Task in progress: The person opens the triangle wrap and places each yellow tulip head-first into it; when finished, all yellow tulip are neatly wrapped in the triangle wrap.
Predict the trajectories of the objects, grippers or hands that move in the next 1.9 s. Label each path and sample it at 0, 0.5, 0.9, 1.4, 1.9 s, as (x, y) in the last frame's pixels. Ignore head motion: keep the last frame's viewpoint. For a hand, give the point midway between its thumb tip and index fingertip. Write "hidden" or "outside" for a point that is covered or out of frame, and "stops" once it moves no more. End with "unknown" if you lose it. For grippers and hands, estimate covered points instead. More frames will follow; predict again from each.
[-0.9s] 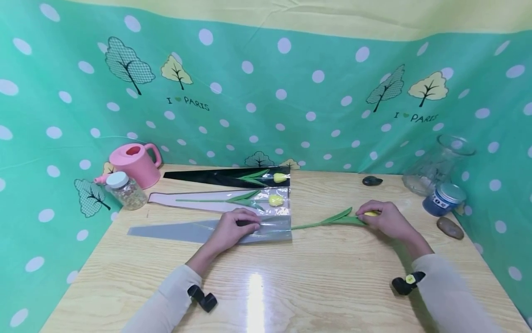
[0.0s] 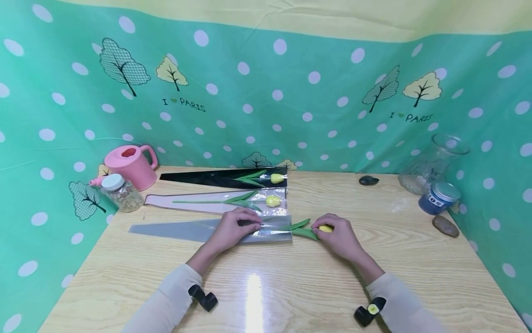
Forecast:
yellow tulip with green stem: (280, 231) (275, 232) (275, 232) (271, 230) (250, 229)
right hand: (309, 231) (304, 232) (321, 231) (315, 231) (290, 231)

